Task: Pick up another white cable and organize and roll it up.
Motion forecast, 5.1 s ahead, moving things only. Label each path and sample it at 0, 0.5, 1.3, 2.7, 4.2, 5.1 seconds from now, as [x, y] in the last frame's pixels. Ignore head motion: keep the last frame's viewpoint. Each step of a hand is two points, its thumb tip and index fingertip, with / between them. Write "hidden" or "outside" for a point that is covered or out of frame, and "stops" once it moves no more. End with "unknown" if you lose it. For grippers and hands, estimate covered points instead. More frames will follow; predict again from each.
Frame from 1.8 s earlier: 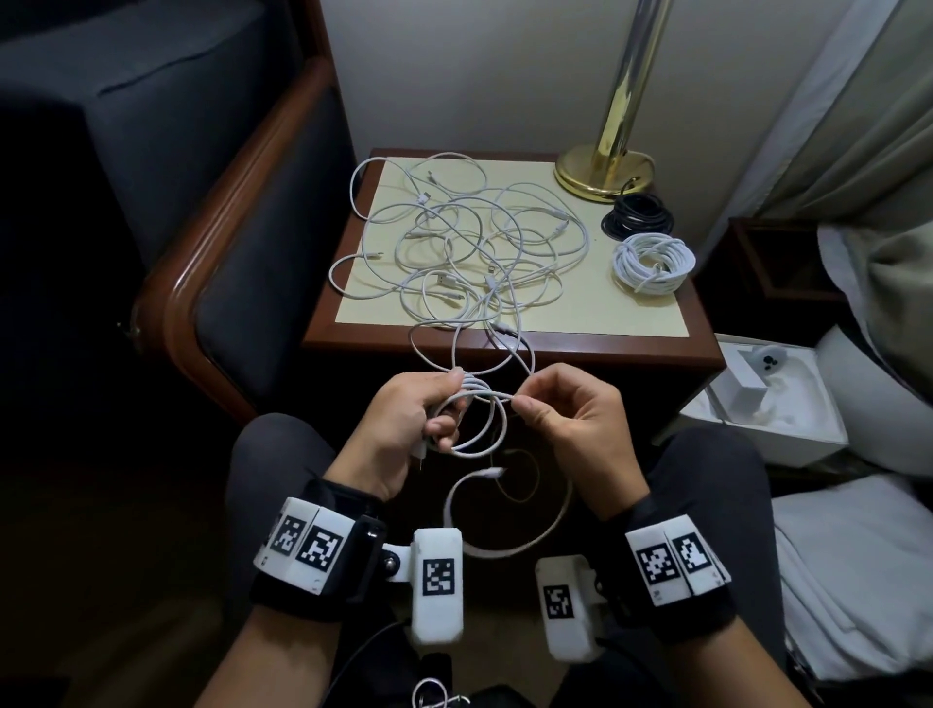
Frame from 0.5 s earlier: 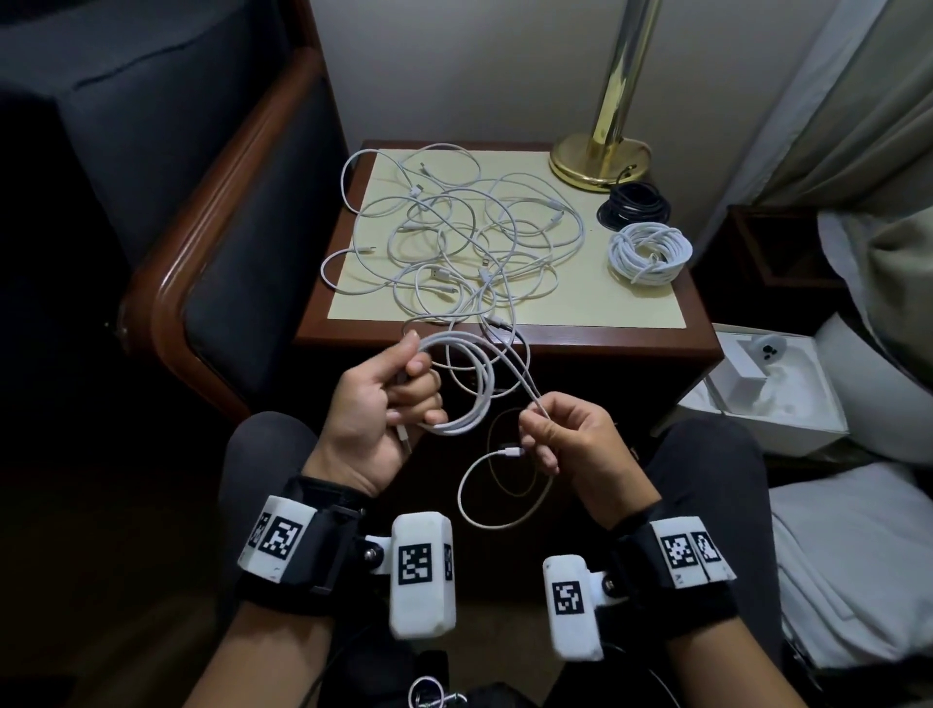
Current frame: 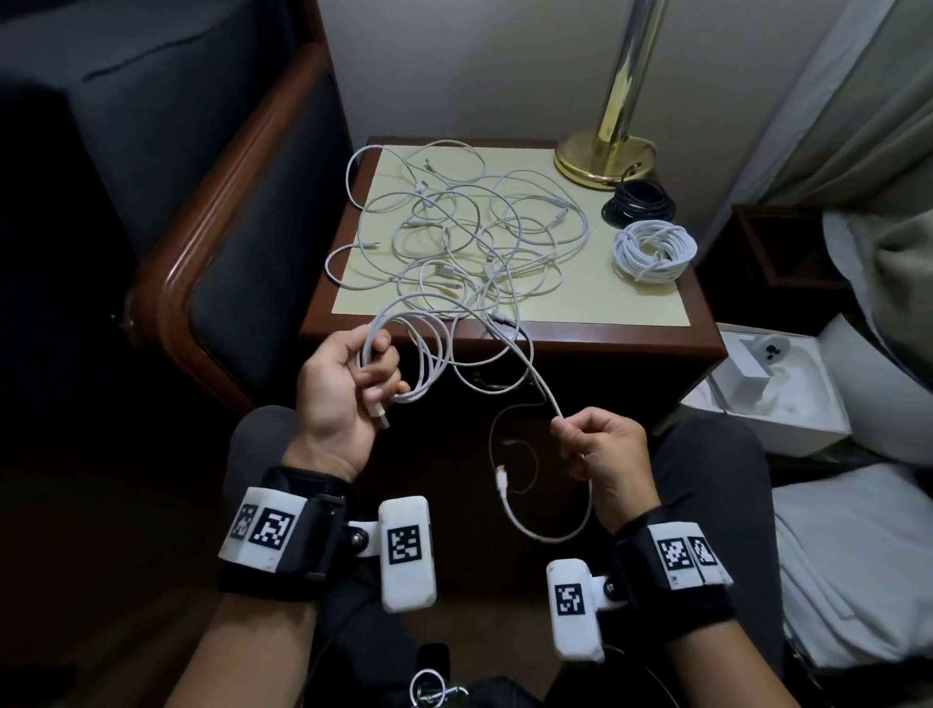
white cable: [417, 347] [436, 373] [442, 379] [495, 426] [495, 429] [489, 408]
left hand: [365, 329]/[379, 348] [410, 339]/[436, 362] [409, 345]/[430, 369] [470, 375]/[456, 405] [476, 376]/[478, 416] [463, 369]/[462, 399]
right hand: [551, 420]/[560, 437] [477, 459]/[485, 488] [510, 441]/[538, 475] [538, 389]/[544, 394] [527, 410]/[523, 426] [521, 444]/[516, 456]

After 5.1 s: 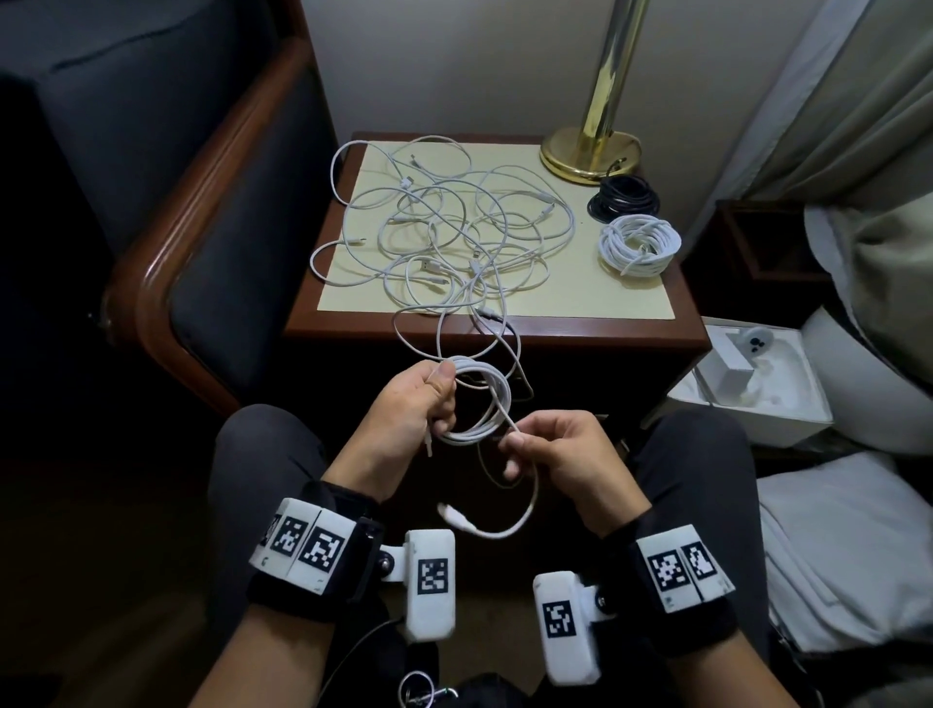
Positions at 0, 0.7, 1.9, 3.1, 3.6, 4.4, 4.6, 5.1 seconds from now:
white cable: [475, 401] [489, 384] [496, 398] [499, 471] [482, 482] [501, 443] [501, 452] [501, 419]
left hand: [449, 363]/[448, 393] [447, 350]/[451, 383] [464, 354]/[469, 392] [504, 387]/[498, 447] [492, 412]/[484, 452] [501, 387]/[489, 425] [509, 397]/[491, 433] [494, 377]/[488, 410]
right hand: [508, 438]/[503, 449] [506, 418]/[503, 423] [496, 419]/[515, 400] [510, 404]/[507, 404] [485, 443]/[487, 436] [513, 405]/[504, 425] [509, 415]/[506, 418] [531, 392]/[516, 404]

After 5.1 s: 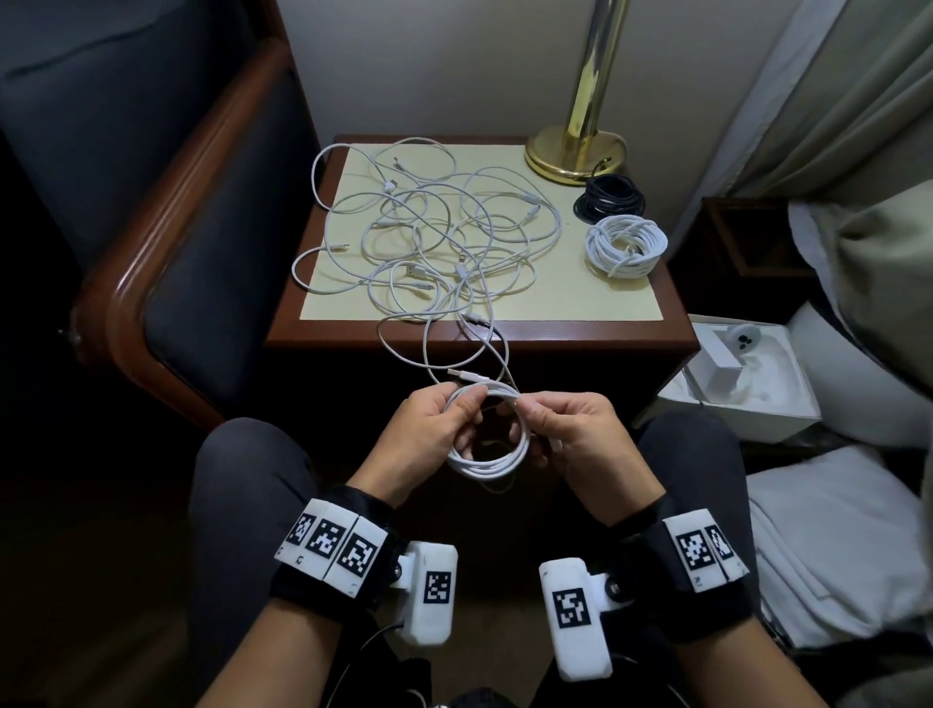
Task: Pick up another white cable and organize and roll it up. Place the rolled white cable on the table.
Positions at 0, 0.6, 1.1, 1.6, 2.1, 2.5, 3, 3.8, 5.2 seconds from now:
white cable: [488, 431] [574, 300] [577, 292] [547, 291] [574, 292] stops
off-white cable: hidden hidden hidden hidden [455, 309] [513, 168] outside outside outside
left hand: [480, 387]/[475, 421] [376, 286]/[368, 280] [384, 300]/[361, 276] [384, 303]/[361, 278] [397, 298]/[366, 276] [414, 251]/[402, 243] [567, 232]/[525, 184] outside outside
right hand: [518, 402]/[503, 415] [606, 296]/[592, 304] [588, 282]/[591, 293] [541, 270]/[537, 269] [457, 273]/[456, 278] [534, 36]/[530, 51] outside outside/[529, 24] [634, 128]/[620, 146]

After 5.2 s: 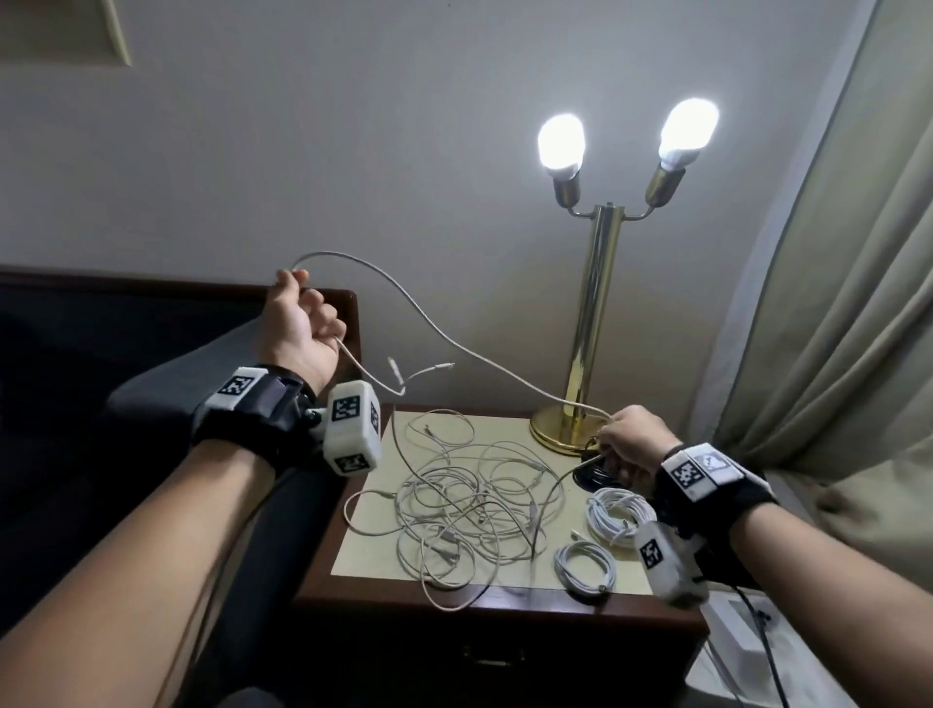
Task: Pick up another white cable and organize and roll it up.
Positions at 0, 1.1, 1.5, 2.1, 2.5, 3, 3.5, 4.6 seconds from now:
off-white cable: [445, 336] [529, 367] [518, 336] [462, 353] [449, 333] [443, 314] [430, 337] [476, 490]
left hand: [284, 273]/[308, 280] [517, 417]/[483, 380] [513, 401]/[521, 408] [457, 353]/[482, 369] [415, 322]/[441, 340] [413, 299]/[438, 317] [383, 324]/[405, 337] [505, 419]/[502, 447]
right hand: [610, 443]/[602, 455] [573, 316]/[552, 319] [599, 309]/[584, 303] [502, 448]/[506, 464] [555, 436]/[550, 436] [454, 498]/[443, 499] [550, 357]/[553, 379] [499, 453]/[505, 440]

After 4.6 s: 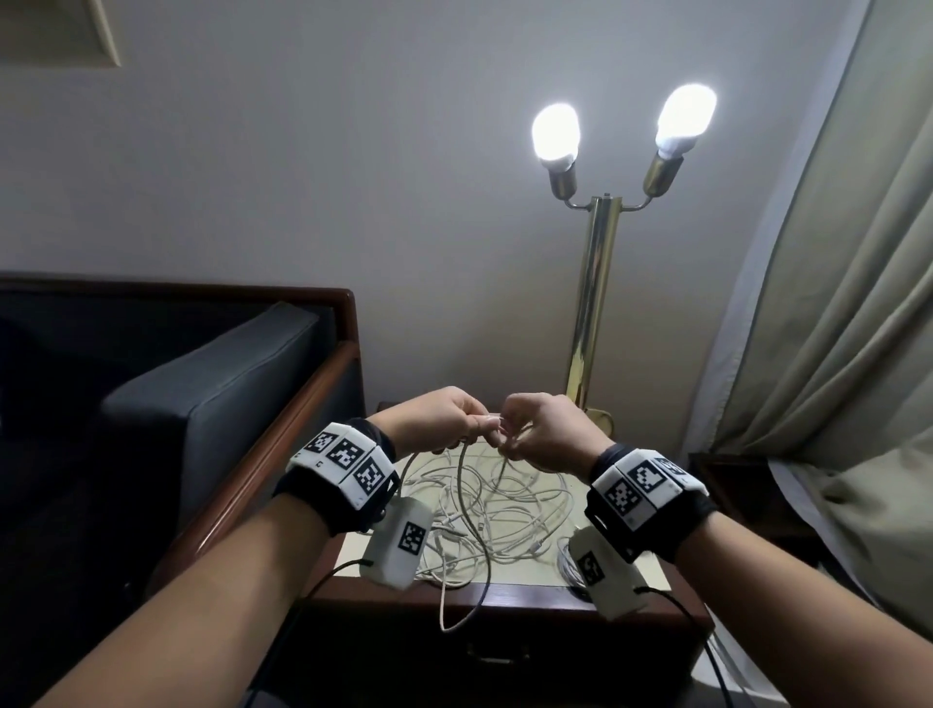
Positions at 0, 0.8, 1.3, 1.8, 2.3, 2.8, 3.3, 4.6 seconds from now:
off-white cable: [474, 489] [526, 387] [522, 398] [600, 402] [563, 439] [490, 526] [466, 564] [484, 646]
left hand: [502, 416]/[499, 445] [445, 419]/[451, 435] [431, 376]/[456, 385] [486, 426]/[491, 444] [434, 424]/[431, 444] [448, 424]/[438, 450] [454, 459]/[462, 489] [381, 466]/[408, 477]
right hand: [497, 451]/[502, 438] [596, 335]/[599, 347] [603, 345]/[593, 366] [634, 356]/[624, 383] [589, 421]/[582, 443] [533, 536]/[537, 519] [504, 571]/[516, 544] [514, 611]/[528, 618]

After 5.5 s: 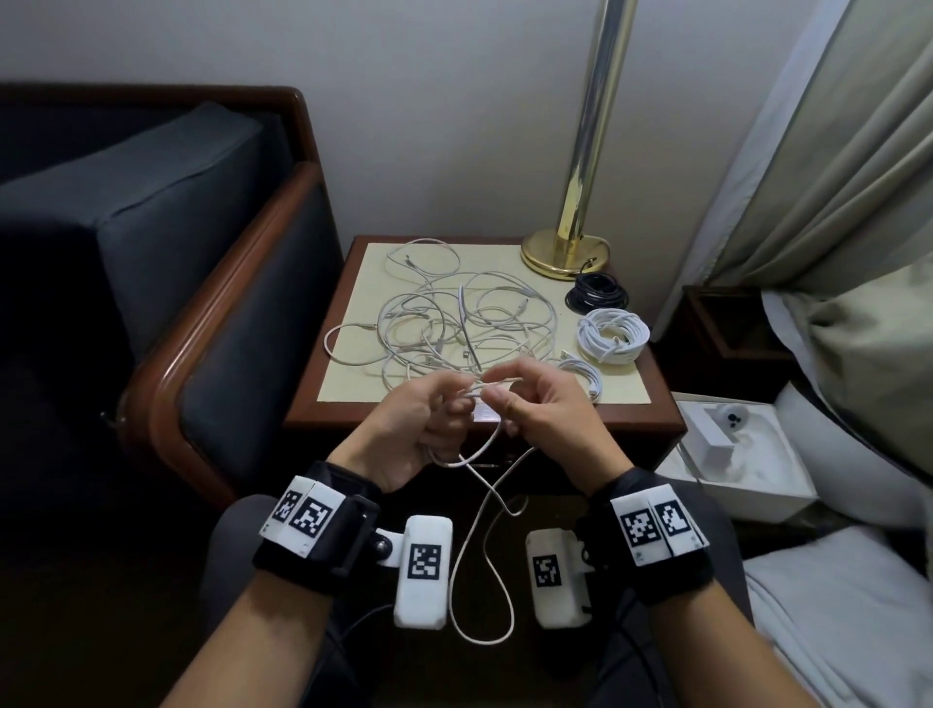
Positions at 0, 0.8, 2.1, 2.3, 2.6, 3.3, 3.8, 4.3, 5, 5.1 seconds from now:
off-white cable: [481, 467] [467, 480] [454, 420] [449, 425] [464, 447] [397, 389] [413, 439] [463, 474] [467, 487] [470, 492]
left hand: [470, 383]/[450, 411] [471, 407]/[466, 441] [401, 370]/[387, 400] [397, 372]/[371, 401] [431, 398]/[422, 427] [326, 370]/[329, 386] [387, 385]/[416, 400] [452, 424]/[466, 463] [463, 441]/[468, 480] [470, 445]/[473, 485]
right hand: [485, 388]/[486, 385] [485, 424]/[495, 442] [486, 414]/[504, 420] [482, 423]/[490, 425] [481, 408]/[488, 448] [513, 472]/[531, 479] [472, 484]/[482, 515] [486, 439]/[495, 464] [496, 478]/[518, 467] [496, 481]/[517, 469]

